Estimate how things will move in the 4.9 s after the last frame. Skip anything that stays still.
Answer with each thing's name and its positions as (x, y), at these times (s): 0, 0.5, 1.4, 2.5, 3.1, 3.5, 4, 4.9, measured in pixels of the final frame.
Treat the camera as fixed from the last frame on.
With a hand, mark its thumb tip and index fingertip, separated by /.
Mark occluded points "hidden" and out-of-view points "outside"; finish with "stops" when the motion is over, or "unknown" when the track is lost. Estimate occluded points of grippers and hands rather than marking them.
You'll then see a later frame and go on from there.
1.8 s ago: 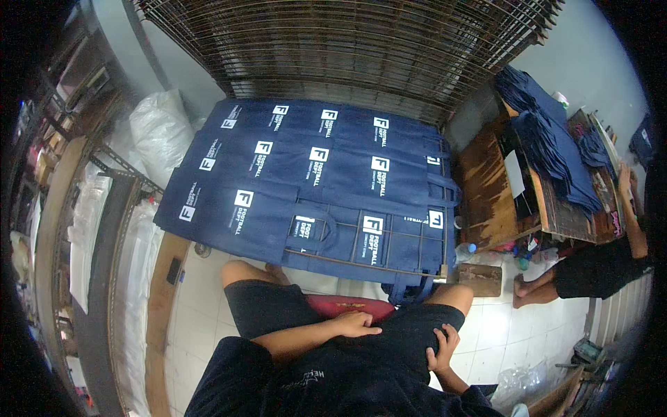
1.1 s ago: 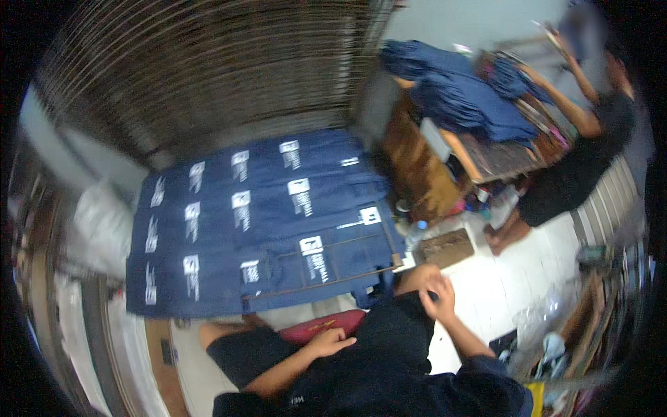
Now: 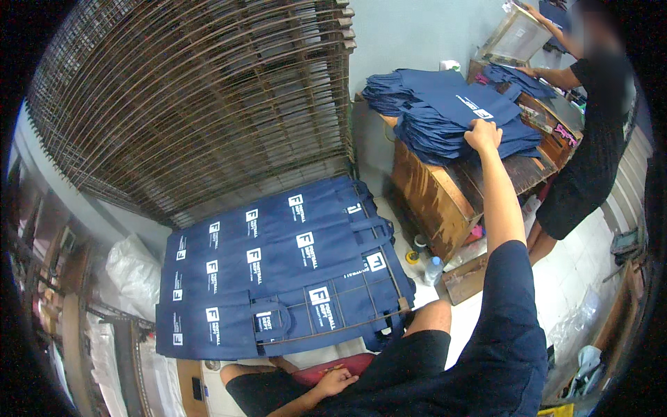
navy tote bag with white logo: (472, 106) (460, 102) (452, 101) (308, 278) (253, 304) (267, 313) stops
left hand: (356, 378)/(349, 381) (359, 375)/(351, 377) (382, 343)/(390, 345) (257, 280)/(276, 268) (243, 338)/(239, 338) (259, 341)/(249, 343) (261, 345)/(243, 349) (254, 352)/(233, 354)
right hand: (470, 134)/(472, 124) (481, 107)/(484, 104) outside (404, 301)/(390, 293) (358, 283)/(353, 274) (356, 289)/(352, 283) (357, 291)/(353, 285) (355, 298)/(354, 292)

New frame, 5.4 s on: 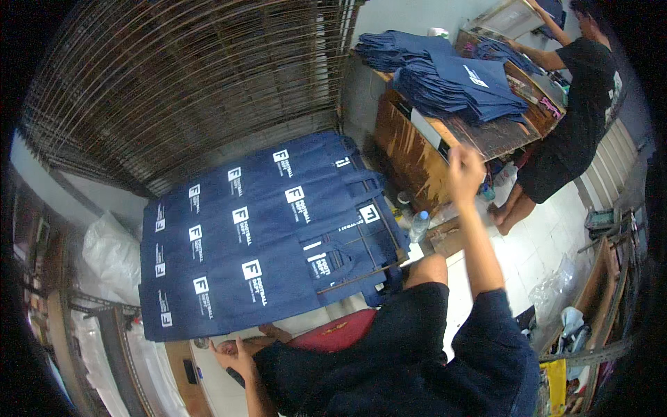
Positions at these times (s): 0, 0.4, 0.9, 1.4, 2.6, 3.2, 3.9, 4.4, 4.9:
navy tote bag with white logo: (474, 77) (471, 73) (467, 67) (477, 59) (282, 164) (255, 249) (337, 275) (325, 261) (321, 262)
left hand: (239, 337)/(211, 338) (246, 343)/(226, 338) (251, 344)/(235, 339) (277, 327)/(266, 321) (187, 142)/(201, 85) (169, 278)/(163, 222) (292, 306)/(278, 284) (289, 299)/(279, 291) (287, 301)/(278, 295)
right hand: (454, 150)/(456, 150) (457, 81)/(456, 73) (470, 61)/(471, 59) outside (379, 257)/(362, 241) (403, 228)/(402, 208) (436, 220)/(430, 199) (412, 217)/(412, 204) (410, 215)/(412, 205)

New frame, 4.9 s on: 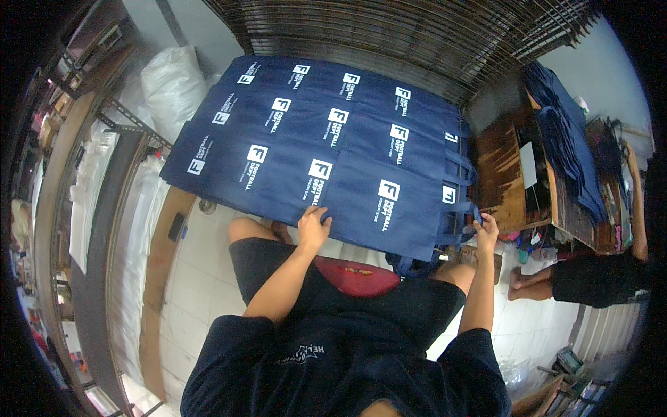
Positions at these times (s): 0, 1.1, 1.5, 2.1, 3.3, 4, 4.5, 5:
navy tote bag with white logo: hidden (595, 160) (595, 160) (595, 159) (532, 272) (475, 162) (438, 132) (437, 131)
left hand: (329, 218)/(325, 208) (324, 222)/(315, 206) (321, 248)/(314, 223) (359, 244)/(361, 221) (489, 293)/(490, 290) (440, 190)/(438, 161) (273, 246)/(257, 217) (271, 277)/(256, 257)
right hand: (474, 221)/(481, 214) (502, 223)/(506, 221) (592, 192)/(597, 189) (602, 181)/(602, 181) (526, 345)/(535, 330) (497, 226)/(501, 205) (465, 168)/(465, 156) (467, 165)/(468, 156)

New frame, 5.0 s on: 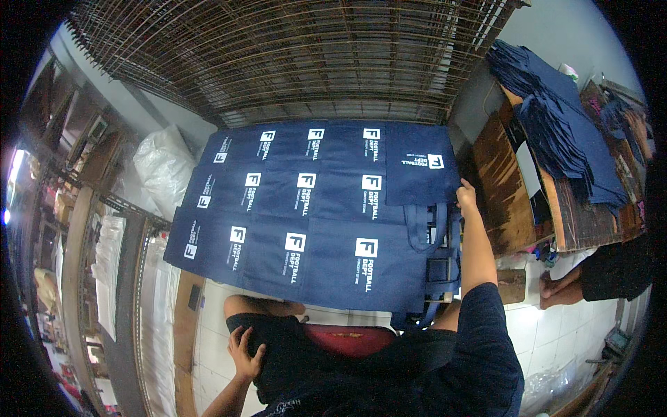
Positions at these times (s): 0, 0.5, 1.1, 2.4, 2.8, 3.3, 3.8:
navy tote bag with white logo: hidden hidden (591, 136) (602, 199) (429, 363) (457, 257) (422, 237)
left hand: (265, 347)/(250, 330) (264, 346)/(250, 330) (262, 347)/(248, 331) (387, 349)/(395, 330) (368, 376)/(434, 401) (412, 332)/(408, 292) (394, 278)/(385, 258)
right hand: (459, 191)/(460, 180) (456, 194)/(459, 184) (484, 198)/(487, 189) unknown

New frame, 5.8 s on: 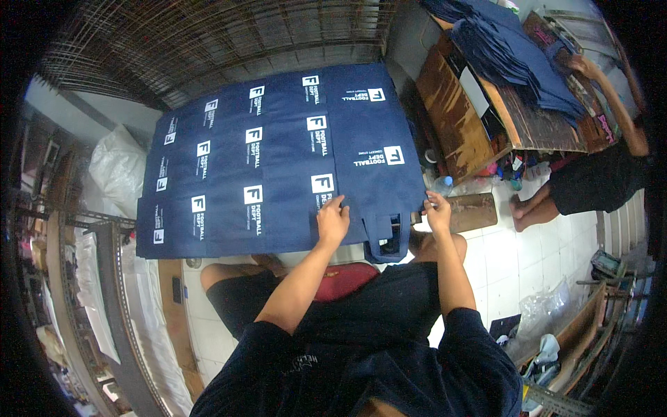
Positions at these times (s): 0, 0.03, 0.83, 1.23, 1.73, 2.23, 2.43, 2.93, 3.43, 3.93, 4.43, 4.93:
navy tote bag with white logo: hidden hidden (559, 85) (556, 88) (575, 195) (551, 256) (558, 253) (556, 265) (559, 260) (543, 238) (263, 185) (219, 218)
wire drying rack tray: (229, 36) (229, 36) (229, 36) (229, 36) outside outside (245, 13) (266, 115) (274, 142) (254, 154) stops
left hand: (346, 207)/(342, 196) (346, 208)/(342, 197) (320, 197)/(309, 178) (264, 12)/outside outside outside outside (250, 160)/(245, 162) (306, 246)/(288, 226) (339, 298)/(335, 268) (276, 199)/(280, 165) (190, 247)/(185, 216)
right hand: (425, 200)/(426, 190) (424, 201)/(426, 191) (526, 165)/(529, 161) (555, 114)/(553, 116) (583, 244)/(584, 240) (585, 258)/(583, 254) (587, 265)/(586, 263) (586, 267)/(586, 265) (589, 267)/(589, 264) (585, 251)/(591, 254) (311, 194)/(360, 162) (379, 211)/(348, 211)

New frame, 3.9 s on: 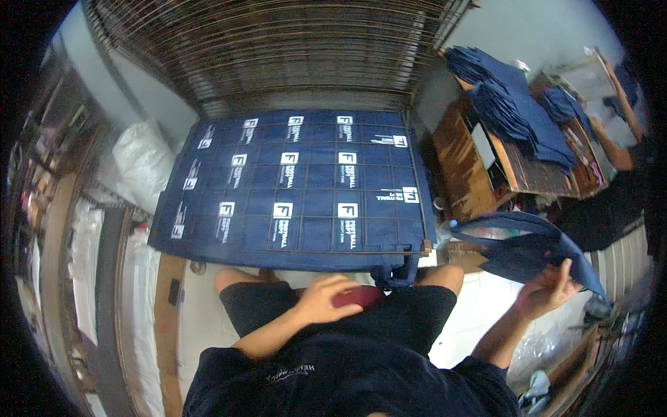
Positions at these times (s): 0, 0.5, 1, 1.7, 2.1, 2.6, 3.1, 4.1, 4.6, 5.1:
navy tote bag with white logo: (532, 250) (311, 205) (251, 227) (238, 224) (148, 143) (198, 134) (204, 138) (202, 138) (200, 137) (188, 135)
left hand: (358, 309)/(357, 283) (355, 197)/(356, 176) (249, 232)/(247, 206) (222, 230)/(224, 219) (111, 160)/(105, 165) (232, 199)/(217, 196) (242, 201)/(230, 195) (247, 200)/(237, 193) (247, 201)/(238, 193) (254, 207)/(247, 198)
right hand: (567, 263)/(573, 266) (369, 203)/(405, 186) (399, 239)/(372, 238) (373, 242)/(369, 211) (229, 144)/(230, 117) (231, 137)/(237, 124) (242, 138)/(247, 130) (242, 139)/(249, 130) (244, 135)/(253, 125) (353, 178)/(354, 154)

